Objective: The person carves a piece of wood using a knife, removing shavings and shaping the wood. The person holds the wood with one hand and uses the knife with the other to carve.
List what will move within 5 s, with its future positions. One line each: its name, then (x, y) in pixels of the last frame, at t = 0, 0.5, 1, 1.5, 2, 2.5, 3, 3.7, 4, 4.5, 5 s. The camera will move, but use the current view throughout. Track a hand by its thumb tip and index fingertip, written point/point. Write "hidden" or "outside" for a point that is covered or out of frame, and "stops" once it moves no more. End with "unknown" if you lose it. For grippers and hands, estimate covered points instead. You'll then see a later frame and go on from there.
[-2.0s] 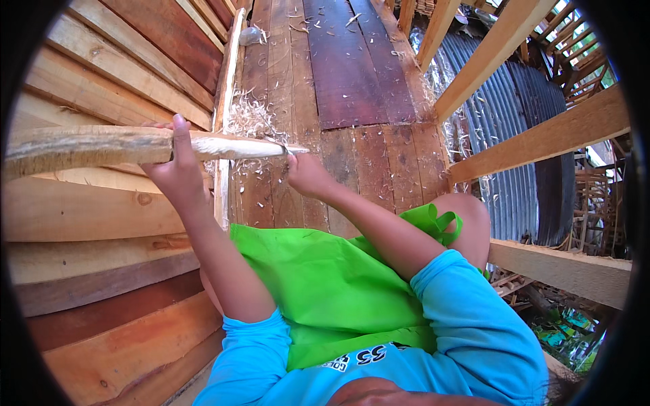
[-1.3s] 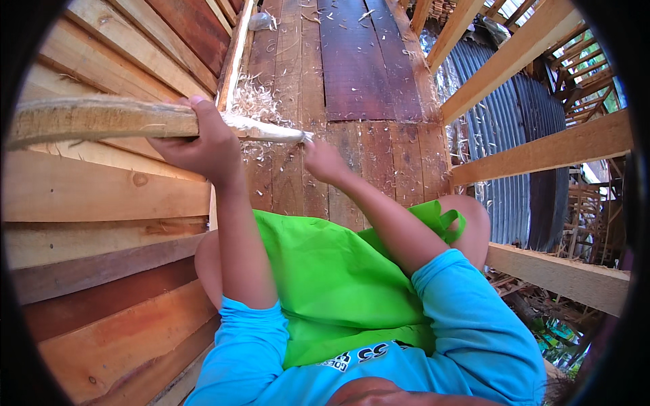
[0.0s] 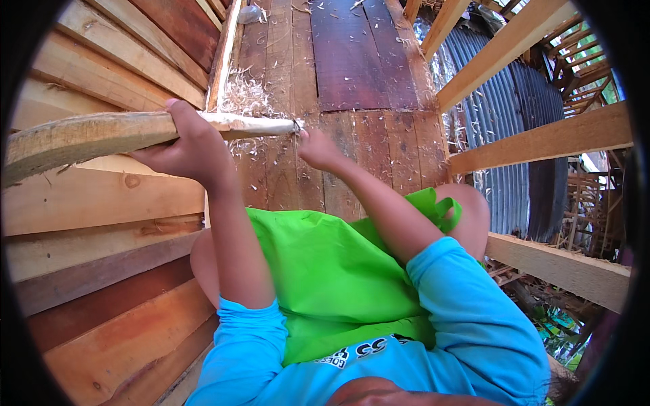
long tapered wooden plank: (157, 128) (150, 138) (154, 121) (141, 132) (139, 135) (144, 124) (141, 121) (141, 126) (136, 130) (132, 138) (129, 140)
carving knife: (298, 127) (270, 132) (297, 126) (295, 130) (294, 133) (299, 126) (301, 128) (295, 129) (299, 128) (291, 127) (270, 127)
left hand: (167, 106)/(130, 121) (168, 108)/(131, 124) (180, 96)/(136, 112) (177, 104)/(138, 118) (182, 105)/(172, 113) (192, 100)/(177, 107) (195, 95)/(173, 101) (186, 99)/(164, 106) (188, 101)/(164, 109) (165, 106)/(140, 123) (162, 104)/(135, 128)
right hand: (288, 133)/(292, 146) (278, 136)/(284, 147) (299, 135)/(307, 150) (297, 140)/(307, 146) (305, 156)/(307, 157) (305, 148)/(306, 149) (309, 149)/(308, 148) (305, 149)/(305, 151) (307, 138)/(307, 142) (289, 138)/(296, 143) (283, 138)/(291, 138)

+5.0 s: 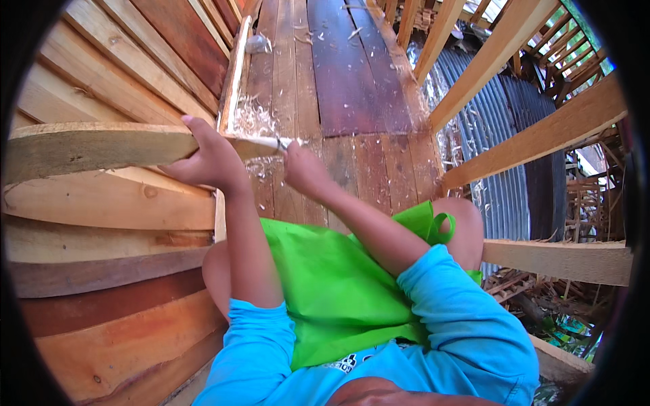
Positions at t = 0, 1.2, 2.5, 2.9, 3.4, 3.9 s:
long tapered wooden plank: (157, 144) (156, 142) (157, 142) (150, 157) (134, 161) (134, 149)
carving knife: (281, 146) (289, 147) (318, 147) (353, 121) (337, 145) (307, 168)
left hand: (191, 115)/(162, 134) (197, 116)/(166, 130) (197, 120)/(164, 129) (163, 132)/(145, 140) (146, 135)/(127, 141) (154, 137)/(132, 136)
right hand: (293, 157)/(301, 157) (300, 162)/(304, 162) (323, 159)/(327, 150) (354, 145)/(360, 136) (343, 162)/(345, 157) (305, 185)/(311, 184)

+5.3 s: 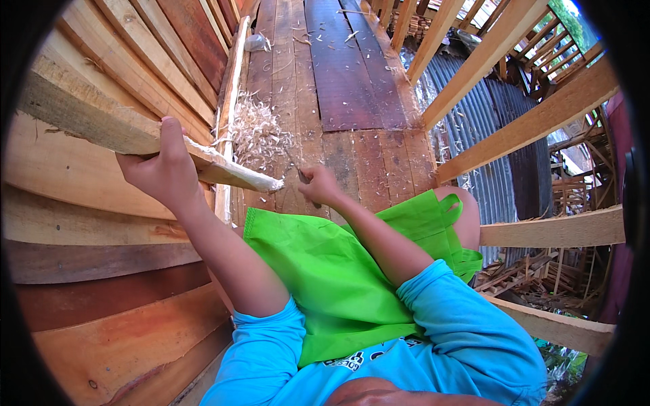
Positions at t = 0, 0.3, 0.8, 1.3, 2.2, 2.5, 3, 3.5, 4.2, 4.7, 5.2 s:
long tapered wooden plank: (150, 137) (152, 135) (153, 135) (149, 140) (143, 148) (143, 147) (143, 144) (142, 148) (143, 145) stops
carving knife: (300, 172) (309, 169) (320, 156) (295, 170) (321, 171) (323, 172) (321, 177) (307, 191) (318, 186) (312, 187) (314, 180)
left hand: (167, 115)/(145, 114) (168, 113)/(145, 112) (168, 115)/(148, 112) (164, 118)/(143, 116) (155, 124)/(135, 120) (155, 123)/(138, 119) (155, 123)/(136, 117) (155, 124)/(136, 121) (155, 122)/(136, 117) stops
right hand: (304, 185)/(310, 185) (311, 175)/(316, 176) (315, 163)/(317, 163) (296, 176)/(302, 178) (316, 185)/(322, 183) (318, 198)/(322, 190) (306, 197)/(315, 187) (303, 195)/(314, 185) (313, 199)/(321, 189) (302, 212)/(311, 200) (324, 202)/(323, 191)

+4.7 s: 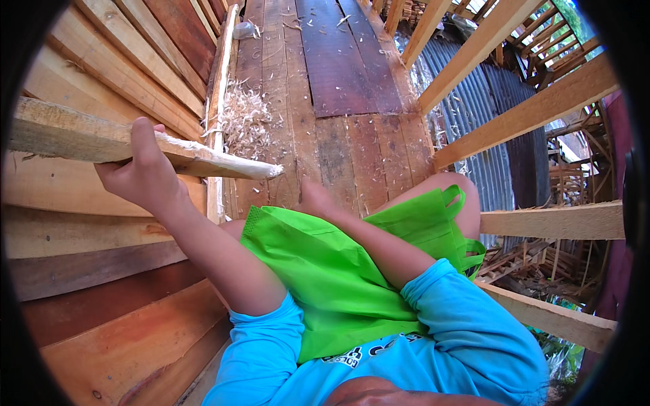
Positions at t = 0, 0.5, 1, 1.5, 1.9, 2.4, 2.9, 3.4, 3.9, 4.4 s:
long tapered wooden plank: (127, 143) (125, 144) (125, 146) (128, 145) (132, 142) (122, 147) (132, 142) (140, 134) (150, 126) (148, 129)
carving knife: (304, 177) (305, 169) (301, 179) (303, 179) (303, 177) (310, 156) (310, 143) (317, 144) (316, 129) (323, 144)
left hand: (139, 118)/(124, 115) (137, 120)/(121, 118) (137, 123)/(122, 120) (140, 119)/(121, 115) (144, 116)/(122, 115) (135, 123)/(122, 124) (143, 116)/(127, 114) (154, 111)/(138, 110) (163, 108)/(152, 107) (162, 109)/(146, 108)
right hand: (295, 203)/(303, 189) (316, 191)/(315, 180) (305, 208)/(307, 207) (303, 209)/(309, 195) (311, 206)/(312, 189) (322, 151)/(321, 149) (323, 145)/(321, 142) (332, 144)/(333, 142) (331, 127)/(330, 127) (329, 154)/(328, 150)

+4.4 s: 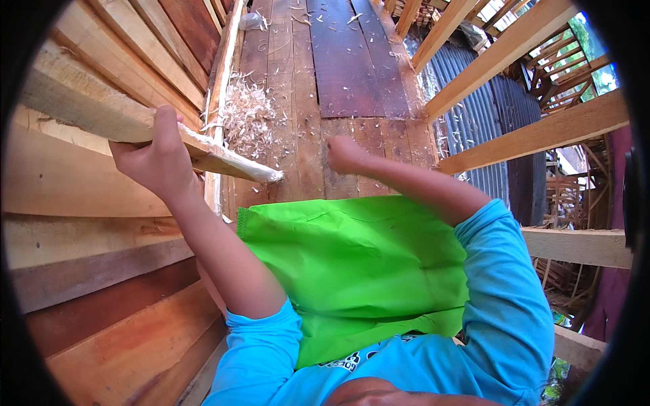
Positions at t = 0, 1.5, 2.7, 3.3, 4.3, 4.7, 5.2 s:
long tapered wooden plank: (146, 125) (134, 135) (131, 135) (142, 125) (203, 99) (194, 94) (171, 103)
carving knife: (329, 145) (301, 172) (327, 109) (298, 116) (306, 117) (283, 112) (281, 125)
left hand: (163, 103)/(145, 100) (150, 111)/(133, 110) (145, 115)/(129, 111) (159, 98)/(142, 104) (239, 86)/(229, 74) (232, 81)/(214, 69) (215, 90)/(200, 79)
right hand: (334, 156)/(333, 151) (299, 178)/(305, 179) (326, 115)/(329, 115) (303, 115)/(307, 119) (305, 126)/(308, 137) (297, 127)/(302, 135) (296, 131)/(295, 143)

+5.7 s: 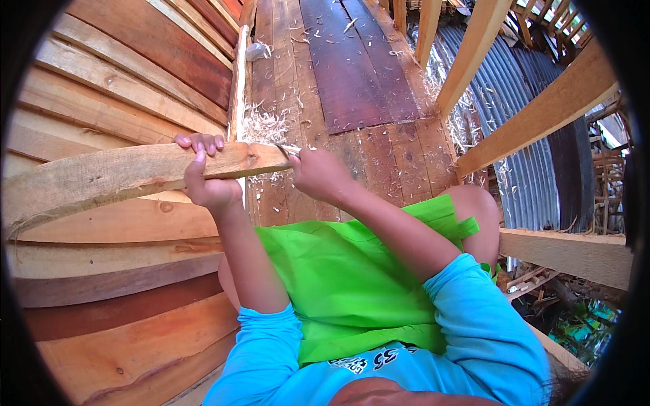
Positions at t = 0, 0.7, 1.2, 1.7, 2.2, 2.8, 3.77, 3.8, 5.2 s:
long tapered wooden plank: (171, 166) (180, 159) (187, 158) (185, 157) (173, 162) (180, 163) (173, 152) (169, 159) (188, 66)
carving knife: (285, 153) (293, 149) (302, 148) (298, 146) (288, 153) (307, 150) (306, 151) (294, 154) (310, 218)
left hand: (204, 154)/(189, 142) (223, 145)/(202, 132) (233, 146)/(211, 135) (235, 144)/(212, 130) (215, 149)/(196, 139) (226, 151)/(205, 141) (221, 141)/(204, 128) (218, 143)/(201, 130) (231, 70)/(224, 62)
right hand: (295, 158)/(306, 167) (303, 156)/(311, 165) (308, 154)/(316, 165) (310, 155)/(317, 166) (297, 160)/(306, 167) (308, 161)/(316, 167) (313, 158)/(316, 161) (307, 157)/(309, 161) (315, 237)/(339, 234)

